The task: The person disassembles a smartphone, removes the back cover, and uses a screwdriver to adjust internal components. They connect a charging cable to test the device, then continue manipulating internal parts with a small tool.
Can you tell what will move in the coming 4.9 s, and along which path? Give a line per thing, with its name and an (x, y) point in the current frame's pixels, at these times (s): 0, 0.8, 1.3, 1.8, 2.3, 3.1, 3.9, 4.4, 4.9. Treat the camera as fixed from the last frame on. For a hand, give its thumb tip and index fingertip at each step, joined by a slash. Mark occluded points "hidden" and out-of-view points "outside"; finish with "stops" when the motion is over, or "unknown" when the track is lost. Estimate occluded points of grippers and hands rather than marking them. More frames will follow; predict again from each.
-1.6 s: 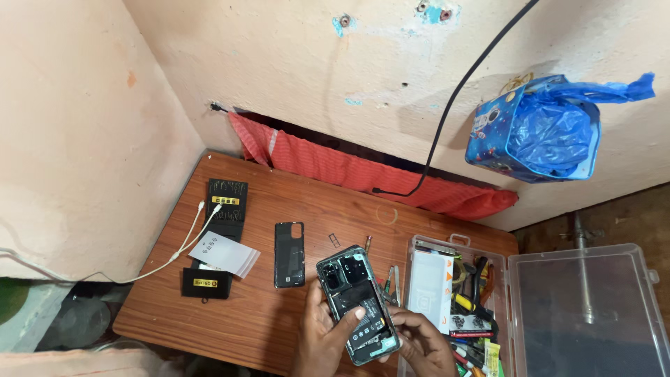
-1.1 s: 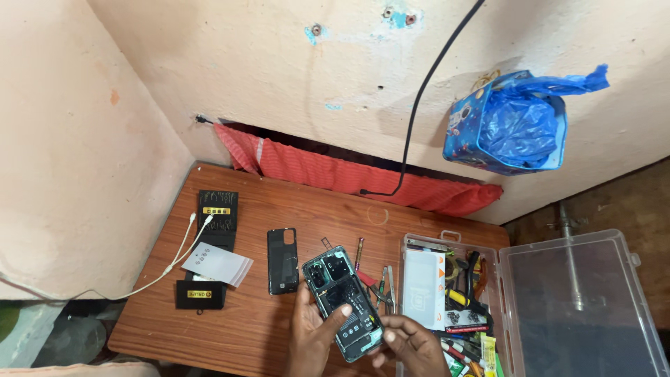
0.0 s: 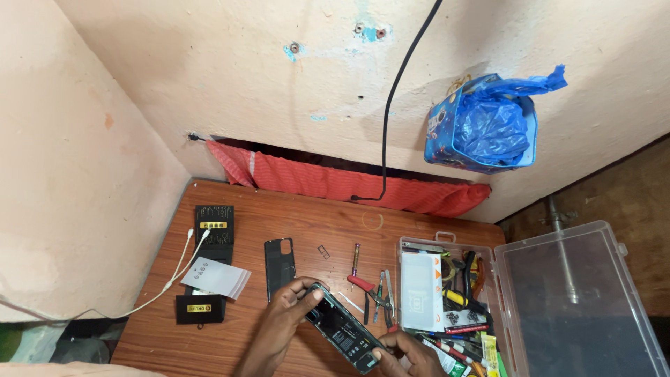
smartphone without back cover: (343, 329) (348, 331) (368, 319) (381, 335) (376, 331) (360, 321) (367, 321) (371, 318) (375, 317)
left hand: (321, 293)/(325, 295) (326, 291)/(330, 282) (346, 322)/(349, 305) (350, 330)/(351, 320) (345, 328)/(343, 320) (353, 323)/(352, 312) (347, 314)/(345, 306) (345, 311)/(349, 283) (384, 323)/(387, 312)
right hand: (380, 350)/(380, 348) (391, 340)/(389, 343) (411, 329)/(406, 337) (406, 329)/(394, 337) (426, 311)/(398, 313) (370, 325)/(374, 313) (393, 346)/(399, 315) (403, 337)/(402, 311) (401, 330)/(403, 310)

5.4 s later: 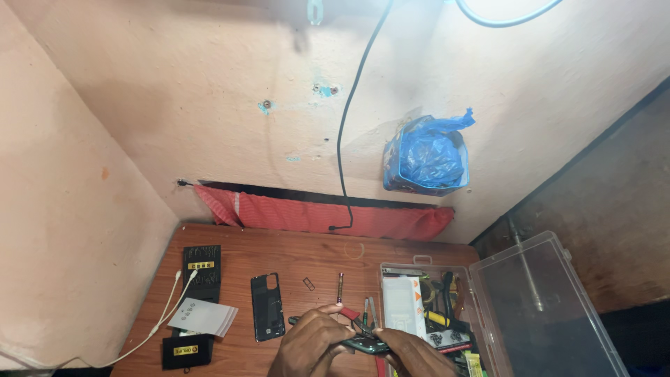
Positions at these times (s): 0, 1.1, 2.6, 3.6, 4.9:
smartphone without back cover: (358, 343) (354, 338) (338, 340) (332, 328) (345, 325)
left hand: (355, 344)/(348, 334) (351, 343)/(346, 330) (344, 348)/(344, 329) (344, 330)/(336, 322) (327, 326)/(323, 319)
right hand: (384, 352)/(380, 329) (367, 342)/(371, 326) (358, 348)/(361, 341) (355, 329)/(357, 319) (384, 327)/(394, 317)

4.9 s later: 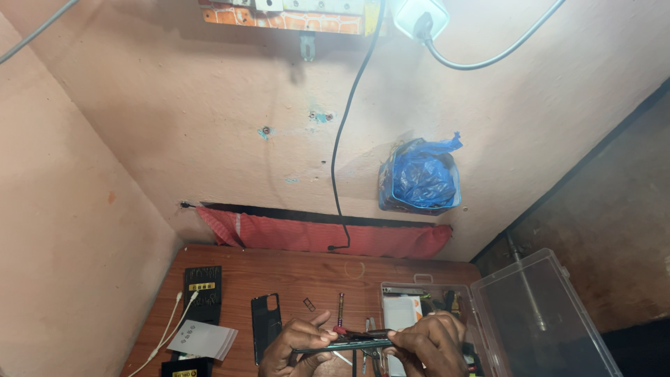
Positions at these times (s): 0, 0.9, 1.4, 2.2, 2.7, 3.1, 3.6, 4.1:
smartphone without back cover: (345, 346) (329, 345) (322, 344) (350, 346) (352, 355) (346, 358) (348, 362) (353, 365)
left hand: (328, 346)/(324, 339) (300, 345)/(296, 339) (293, 340)/(288, 336) (355, 362)/(343, 324) (354, 354)/(352, 344) (337, 350)/(335, 339) (350, 360)/(351, 352) (343, 359)/(342, 348)
right hand: (384, 348)/(394, 337) (388, 354)/(390, 338) (377, 356)/(379, 345) (370, 360)/(372, 344) (363, 360)/(365, 345) (364, 366)/(368, 355) (360, 368)/(366, 357) (363, 372)/(377, 351)

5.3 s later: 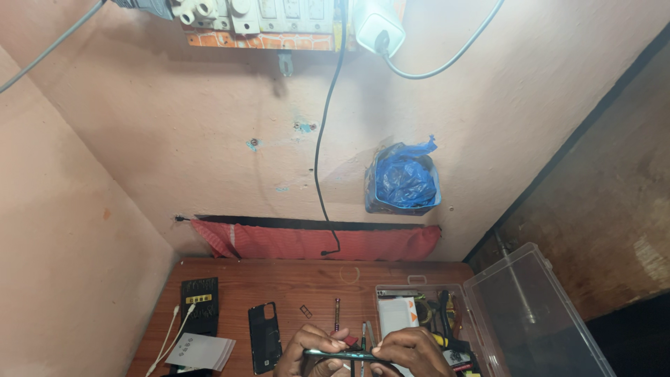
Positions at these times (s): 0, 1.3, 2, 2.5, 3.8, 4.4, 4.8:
smartphone without back cover: (345, 356) (351, 357) (353, 357) (352, 353) (351, 352) (358, 357) (371, 355)
left hand: (338, 353)/(334, 344) (343, 350)/(339, 343) (346, 350)/(344, 346) (336, 346)/(331, 339) (326, 343)/(319, 337) (340, 353)/(335, 344) (339, 347)/(340, 347)
right hand: (373, 362)/(376, 350) (375, 371)/(373, 354) (372, 364)/(373, 357) (388, 365)/(403, 351) (396, 362)/(410, 349) (394, 369)/(392, 351) (392, 363)/(394, 345)

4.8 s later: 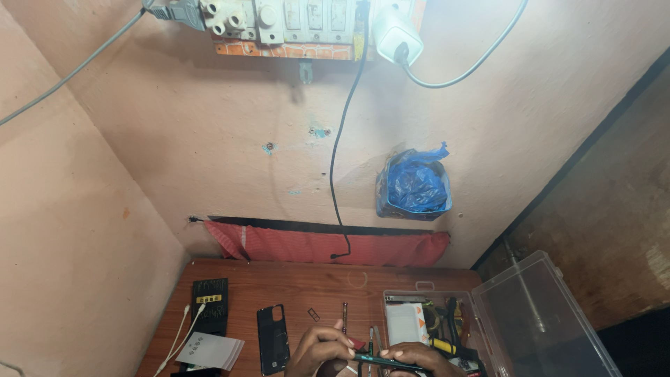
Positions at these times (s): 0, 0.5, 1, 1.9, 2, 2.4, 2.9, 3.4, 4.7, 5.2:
smartphone without back cover: (377, 360) (373, 355) (360, 342) (294, 347) (287, 342) (280, 320) (269, 314) (267, 292) (273, 294) (274, 293)
black charging cable: (334, 154) (334, 154) (334, 154) (334, 154) (334, 154) (334, 154) (334, 154) (377, 177) (354, 192) (353, 194)
left hand: (345, 351)/(347, 351) (346, 353)/(347, 350) (321, 327)/(294, 300) (270, 334)/(290, 329) (268, 330)/(284, 329) (268, 328)/(269, 314) (270, 307)/(274, 298) (274, 292)/(274, 283) (283, 295)/(273, 279) (284, 292)/(275, 276)
right hand: (397, 370)/(400, 352) (397, 366)/(399, 343) (382, 341)/(383, 335) (350, 332)/(352, 319) (331, 344)/(327, 329) (316, 335)/(313, 327) (342, 266)/(351, 262) (338, 260)/(333, 264) (332, 280)/(330, 279) (332, 280)/(330, 279)

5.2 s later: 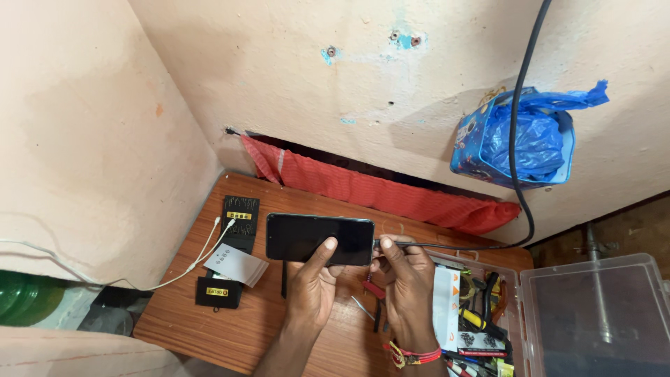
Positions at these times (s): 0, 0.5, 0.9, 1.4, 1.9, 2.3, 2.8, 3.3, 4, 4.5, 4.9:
smartphone without back cover: (319, 240) (321, 240) (323, 242) (331, 243) (331, 247) (330, 248) (326, 248) stops
black charging cable: (512, 141) (518, 144) (513, 132) (509, 122) (504, 117) (502, 120) (501, 119) (501, 117) (498, 116) (503, 118) (511, 115)
left hand: (331, 243)/(322, 221) (335, 244)/(329, 224) (337, 242)/(328, 227) (349, 270)/(345, 248) (348, 275)/(345, 252) (347, 275)/(343, 251) (343, 276)/(336, 252) stops
right hand: (387, 241)/(384, 239) (388, 242)/(384, 240) (378, 252)/(373, 251) (380, 259)/(375, 257) (391, 259)/(375, 255) (406, 256)/(388, 254) (402, 256)/(387, 255) (402, 255)/(386, 256) (401, 256)/(387, 256) (400, 257)/(385, 257) (366, 261)/(366, 261)

